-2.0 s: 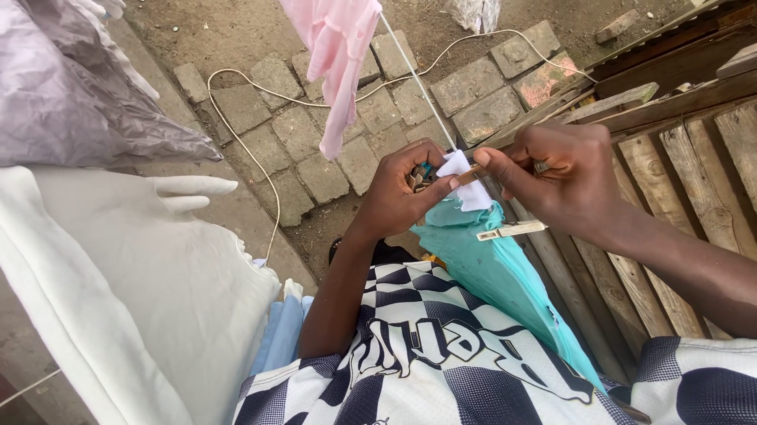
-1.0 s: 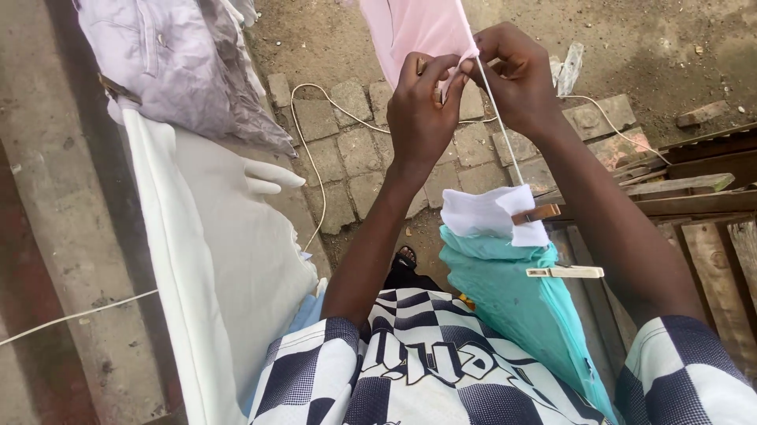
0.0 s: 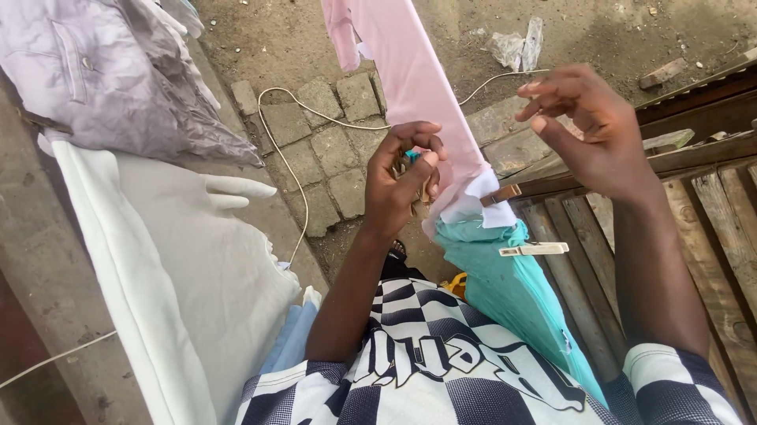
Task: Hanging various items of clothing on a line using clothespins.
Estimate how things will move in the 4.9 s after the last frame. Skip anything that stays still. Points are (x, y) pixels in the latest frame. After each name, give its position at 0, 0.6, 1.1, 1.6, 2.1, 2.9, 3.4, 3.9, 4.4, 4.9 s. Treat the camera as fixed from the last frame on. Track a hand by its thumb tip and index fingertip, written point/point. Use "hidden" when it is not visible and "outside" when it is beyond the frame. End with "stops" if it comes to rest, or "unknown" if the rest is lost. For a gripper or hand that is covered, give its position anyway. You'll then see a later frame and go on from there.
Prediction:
bunch of clothespins: (416, 168) (427, 208) (402, 184) (411, 171) (419, 173) (418, 188) (464, 156) (465, 29) outside outside
pink garment: (412, 83) (412, 83) (412, 83) (412, 83) (412, 83) (412, 83) (412, 83) (412, 83) (345, 14) (384, 42)
wooden clothespin: hidden hidden (497, 124) (476, 156) (482, 155) hidden hidden (491, 71) hidden hidden
wooden clothespin: hidden hidden hidden hidden hidden hidden hidden (569, 35) outside outside
left hand: (440, 165)/(438, 133) (447, 227)/(427, 111) (436, 178)/(438, 144) (454, 166)/(454, 163) (449, 161)/(448, 123) (432, 180)/(420, 83) (488, 137)/(495, 67) (494, 28)/(508, 2) outside outside
right hand: (522, 139)/(514, 117) (452, 195)/(432, 176) (506, 136)/(493, 110) (501, 178)/(489, 149) (499, 137)/(510, 100) (449, 207)/(431, 163) (493, 183)/(493, 142) (597, 17)/outside outside outside

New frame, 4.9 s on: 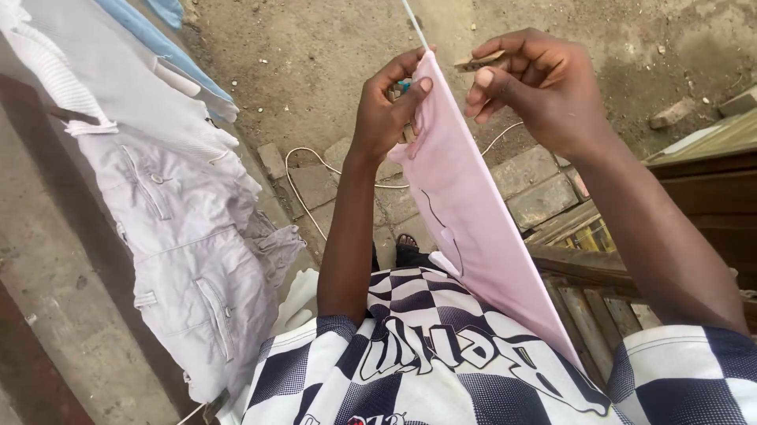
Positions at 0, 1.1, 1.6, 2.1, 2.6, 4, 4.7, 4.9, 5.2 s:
bunch of clothespins: (402, 92) (372, 110) (378, 143) (358, 37) (415, 35) outside hidden hidden hidden
pink garment: (473, 218) (455, 193) (483, 187) stops
wooden clothespin: (481, 61) (430, 85) (468, 64) (468, 64) (468, 64) (468, 64) (468, 64) (468, 64) hidden
wooden clothespin: hidden hidden hidden outside outside outside outside (424, 3) hidden
white drawstring garment: outside outside outside outside outside outside (394, 7) (395, 20) (422, 3)
left hand: (424, 82)/(421, 44) (391, 99)/(394, 85) (337, 101)/(373, 124) (384, 12)/(366, 7) (420, 12)/outside outside (428, 36)/outside (422, 39)/outside (431, 24)/outside
right hand: (484, 76)/(478, 68) (418, 82)/(443, 92) (401, 178)/(386, 143) outside outside outside outside (413, 9)/(431, 16) outside

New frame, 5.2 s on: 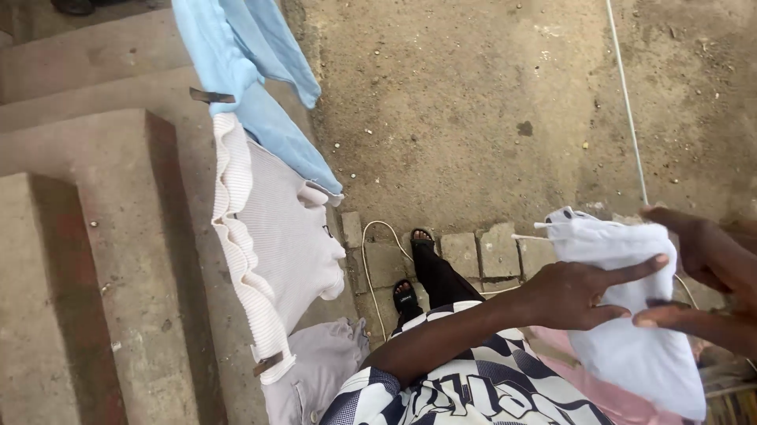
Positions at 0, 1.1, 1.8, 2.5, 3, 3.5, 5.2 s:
left hand: (626, 318)/(658, 263) outside outside outside outside outside outside
right hand: (635, 288)/(670, 200) outside outside outside unknown

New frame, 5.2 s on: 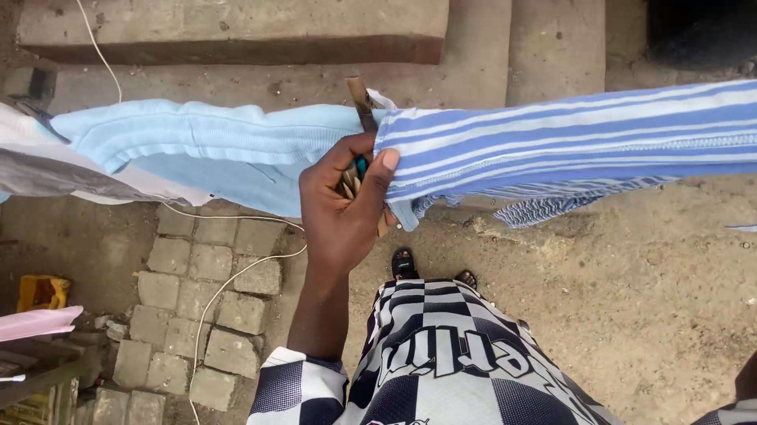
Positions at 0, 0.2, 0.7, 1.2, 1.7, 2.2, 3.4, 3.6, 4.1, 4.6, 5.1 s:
bunch of clothespins: (358, 179) (362, 161) (294, 149) (311, 72) (329, 134) (301, 106) (340, 155) hidden hidden hidden hidden
blue and white striped shirt: (556, 148) (553, 150) (402, 165) (408, 113) (396, 162) (388, 168) (402, 162) (395, 162) (414, 204) (509, 132) (578, 153)
dark wooden clothespin: (361, 104) (361, 104) (361, 104) (361, 104) (355, 133) (341, 96) (372, 142) (373, 145) (370, 137) (366, 128) (361, 118)
left hand: (393, 156)/(397, 145) (395, 139)/(399, 108) (348, 124)/(353, 96) (364, 92)/(356, 76) (373, 139)/(368, 134) (335, 96)/(332, 103) (369, 149)/(372, 149) (363, 144)/(353, 145) (367, 152)/(392, 165) (365, 121)/(347, 118) (346, 130)/(336, 122)

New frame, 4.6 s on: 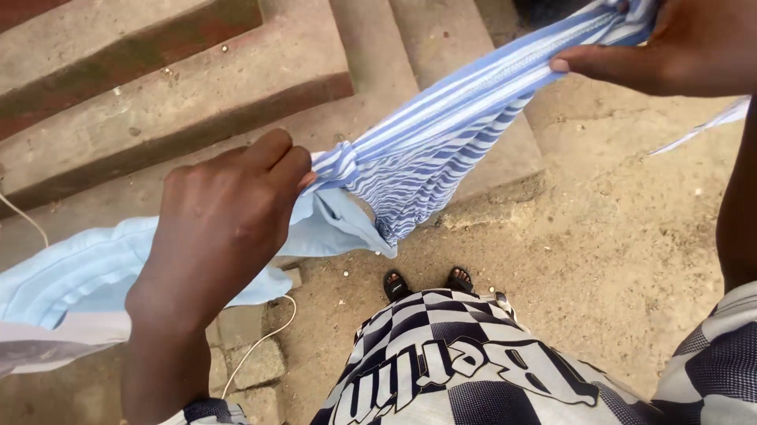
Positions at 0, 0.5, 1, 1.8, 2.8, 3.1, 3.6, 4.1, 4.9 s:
bunch of clothespins: hidden hidden hidden (280, 207) (651, 85) (653, 98) (659, 110) (693, 113) hidden
blue and white striped shirt: (444, 136) (510, 131) (537, 111) (568, 91) (499, 129) (486, 139) (497, 147) (509, 146) (486, 147)
dark wooden clothespin: (313, 181) (306, 173) (301, 164) (359, 142) stops
wooden clothespin: hidden hidden hidden hidden hidden hidden hidden (711, 120) outside
left hand: (309, 176)/(290, 180) (293, 190)/(280, 187) (277, 190)/(265, 182) (285, 169)/(270, 168) (685, 63)/(680, 44) (667, 93)/(675, 56) (670, 120)/(704, 50) (699, 139)/(753, 29) (700, 72)/(715, 45)
right hand: (557, 95)/(537, 26) (735, 21)/outside outside (691, 36)/(712, 51) (703, 97)/(736, 76) (667, 107)/(699, 80) (666, 119)/(682, 105) (733, 126)/(745, 117) outside

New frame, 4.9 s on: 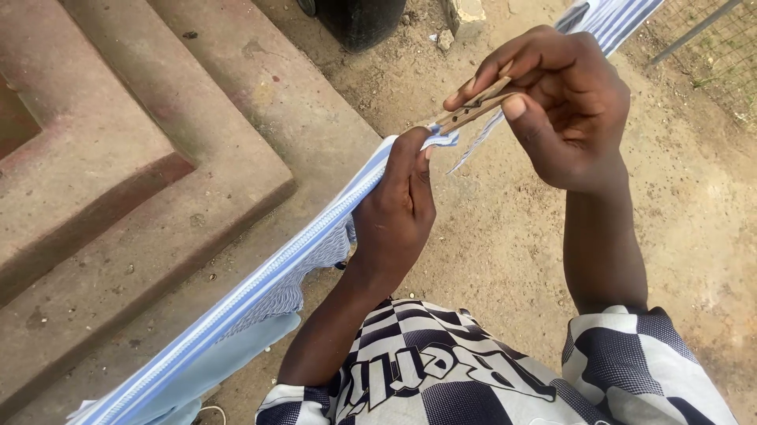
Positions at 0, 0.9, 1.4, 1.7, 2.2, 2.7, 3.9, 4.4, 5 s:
bunch of clothespins: hidden (381, 165) (399, 151) (385, 139) (395, 149) (388, 151) (391, 160) (399, 158) (403, 164)
blue and white striped shirt: (266, 289) (330, 198) (336, 169) (305, 210) (289, 256) (265, 260) (289, 246) (286, 252) (282, 262)
wooden clothespin: (473, 106) hidden hidden hidden outside (459, 63) hidden (488, 65) (436, 94)
white towel with blue stripes: (615, 21) (615, 21) outside outside (524, 41) outside (578, 13) (593, 4) (580, 23)
left hand: (428, 155)/(428, 132) (377, 136)/(367, 133) (382, 118)/(372, 124) (397, 107)/(395, 104) (411, 118)/(409, 113) (402, 128)/(396, 122) (406, 122)/(379, 103) (408, 132)/(403, 121) (409, 139)/(402, 121)
right hand: (513, 98)/(519, 74) (511, 126)/(498, 136) (593, 122)/(571, 72) unknown

